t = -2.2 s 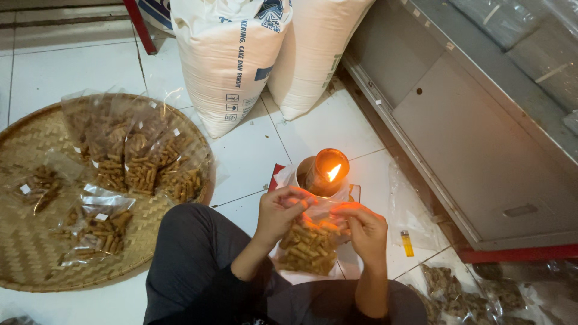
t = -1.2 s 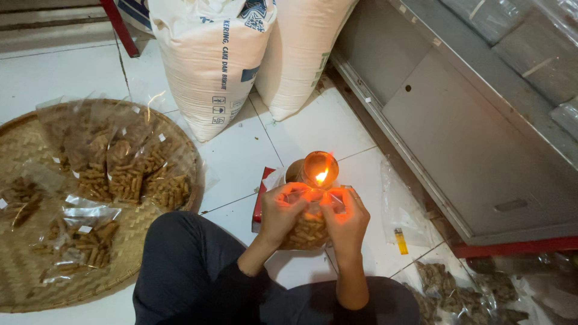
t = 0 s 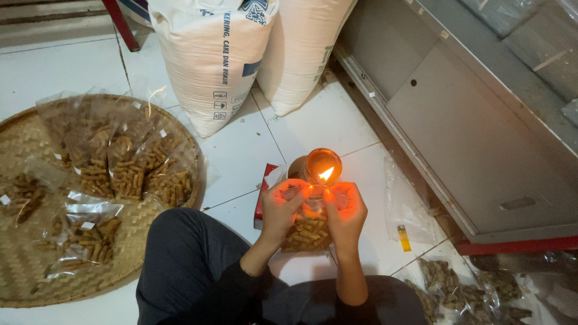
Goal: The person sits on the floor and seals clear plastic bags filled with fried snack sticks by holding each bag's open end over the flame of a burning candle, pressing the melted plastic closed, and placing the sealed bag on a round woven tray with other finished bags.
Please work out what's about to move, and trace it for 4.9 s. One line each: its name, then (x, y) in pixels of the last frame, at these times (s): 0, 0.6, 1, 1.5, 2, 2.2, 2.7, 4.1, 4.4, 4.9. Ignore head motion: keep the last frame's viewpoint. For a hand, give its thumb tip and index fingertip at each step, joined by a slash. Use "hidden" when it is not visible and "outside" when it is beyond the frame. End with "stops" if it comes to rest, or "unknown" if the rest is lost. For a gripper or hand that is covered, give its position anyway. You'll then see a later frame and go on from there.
left hand: (308, 190)/(308, 188) (306, 194)/(307, 192) (302, 192)/(303, 189) (300, 195)/(301, 192) (296, 198)/(297, 195) (295, 199)/(297, 196) (292, 203)/(294, 201) (286, 209)/(287, 204) (297, 223)/(296, 217) (293, 214)/(293, 210)
right hand: (328, 192)/(333, 190) (328, 191)/(333, 191) (328, 188)/(331, 185) (326, 186)/(331, 185) (326, 186)/(330, 185) (325, 187)/(328, 187) (324, 189)/(326, 188) (323, 193)/(331, 192) (309, 220)/(312, 213) (362, 206)/(362, 202)

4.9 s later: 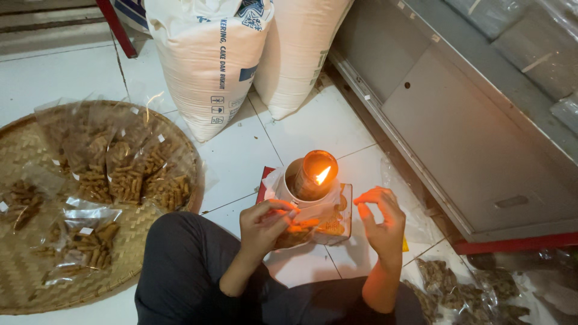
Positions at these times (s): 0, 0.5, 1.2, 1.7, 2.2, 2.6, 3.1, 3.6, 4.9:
clear plastic bag of snack sticks: (303, 225) (322, 217) (321, 214) (325, 212) (329, 211) (332, 210) (335, 210) (335, 212) (338, 213)
left hand: (292, 213)/(292, 209) (313, 193)/(310, 193) (312, 189)/(310, 189) (312, 190)/(313, 188) (316, 191)/(315, 188) stops
right hand: (360, 203)/(359, 200) (341, 196)/(338, 198) (342, 190)/(338, 189) (348, 188)/(343, 187) (354, 187)/(348, 190) (359, 189)/(353, 191) (364, 190)/(358, 193) (368, 193)/(360, 197) (374, 196)/(367, 198)

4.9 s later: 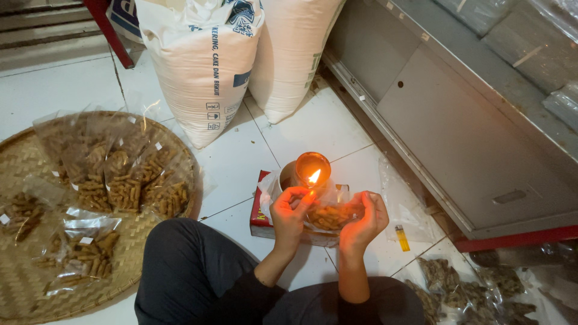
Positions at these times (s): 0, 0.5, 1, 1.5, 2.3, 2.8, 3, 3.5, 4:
clear plastic bag of snack sticks: (332, 214) (333, 214) (323, 225) (260, 232) (42, 226) stops
clear plastic bag of snack sticks: (171, 197) (171, 197) (171, 197) (171, 197) (156, 186) (171, 183) (238, 218) (299, 209) (298, 212)
left hand: (310, 195)/(310, 194) (311, 194)/(311, 192) (312, 222)/(311, 219) (214, 221)/(214, 220) (192, 174)/(165, 157) (179, 178)/(176, 175) (212, 199)/(207, 195) (295, 266)/(233, 186) (288, 255)/(280, 204)
right hand: (367, 196)/(361, 199) (369, 196)/(363, 199) (338, 218)/(342, 212) (325, 226)/(327, 224) (290, 238)/(287, 228) (275, 236)/(274, 225) (246, 259)/(268, 200) (273, 245)/(298, 201) (295, 248)/(308, 208)

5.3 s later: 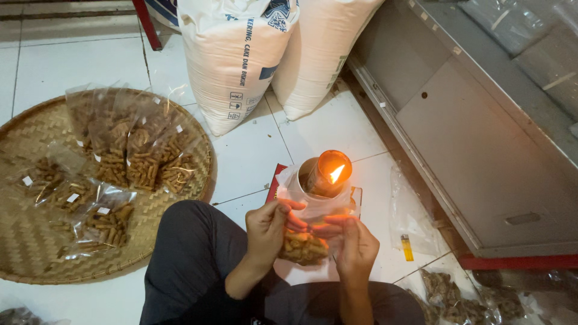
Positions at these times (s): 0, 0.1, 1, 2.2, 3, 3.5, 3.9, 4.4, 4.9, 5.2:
clear plastic bag of snack sticks: (305, 239) (306, 245) (318, 227) (323, 226) (317, 215) (323, 210) (322, 212) (324, 213) (325, 217) (323, 211)
left hand: (286, 202)/(300, 206) (288, 202)/(298, 206) (293, 199)/(303, 208) (324, 212)/(314, 196) (319, 193)/(316, 191) (325, 185)/(321, 184) (325, 183)/(321, 183) (323, 192)/(319, 190) (320, 200)/(319, 194) (321, 188)/(320, 186)
right hand: (351, 218)/(330, 219) (352, 219)/(331, 221) (363, 222)/(351, 217) (344, 215)/(341, 210) (334, 199)/(335, 195) (338, 190)/(342, 189) (337, 190)/(342, 188) (338, 195)/(342, 190) (338, 203)/(346, 192) (338, 194)/(339, 192)

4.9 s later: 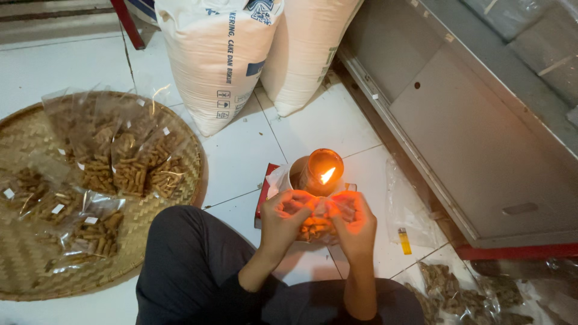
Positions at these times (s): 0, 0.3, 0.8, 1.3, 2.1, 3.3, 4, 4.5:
clear plastic bag of snack sticks: (316, 224) (314, 217) (314, 217) (312, 218) (308, 221) (304, 223) (301, 222) (306, 221)
left hand: (311, 205)/(310, 199) (311, 193)/(310, 190) (312, 191)/(310, 187) (313, 194)/(311, 191) (305, 202)/(305, 200) (295, 208)/(296, 205) (292, 206)/(292, 204) (295, 203)/(296, 201)
right hand: (330, 207)/(338, 195) (330, 197)/(331, 195) (330, 192)/(328, 189) (329, 189)/(326, 187) (328, 193)/(318, 197) (326, 197)/(316, 198) (324, 194)/(311, 197) (329, 194)/(320, 194)

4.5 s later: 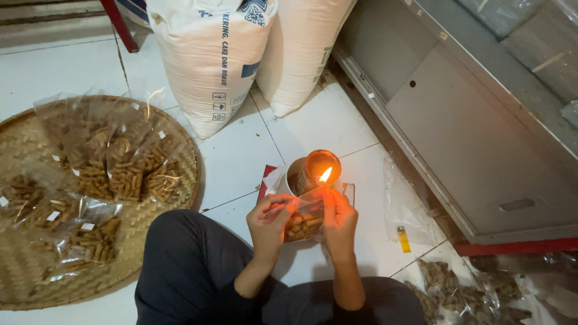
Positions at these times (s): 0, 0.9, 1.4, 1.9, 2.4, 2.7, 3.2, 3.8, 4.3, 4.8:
clear plastic bag of snack sticks: (304, 221) (317, 223) (322, 216) (324, 214) (327, 212) (329, 212) (331, 212) (333, 214) stops
left hand: (292, 203)/(293, 201) (305, 204)/(304, 201) (312, 191)/(311, 191) stops
right hand: (327, 194)/(317, 194) (358, 206)/(357, 195) (342, 194)/(336, 196) (344, 194)/(339, 194) (347, 192)/(342, 192) (350, 192)/(344, 193) (355, 192)/(349, 191) (361, 193)/(353, 193) (364, 195)/(356, 195) (368, 196)/(359, 195)

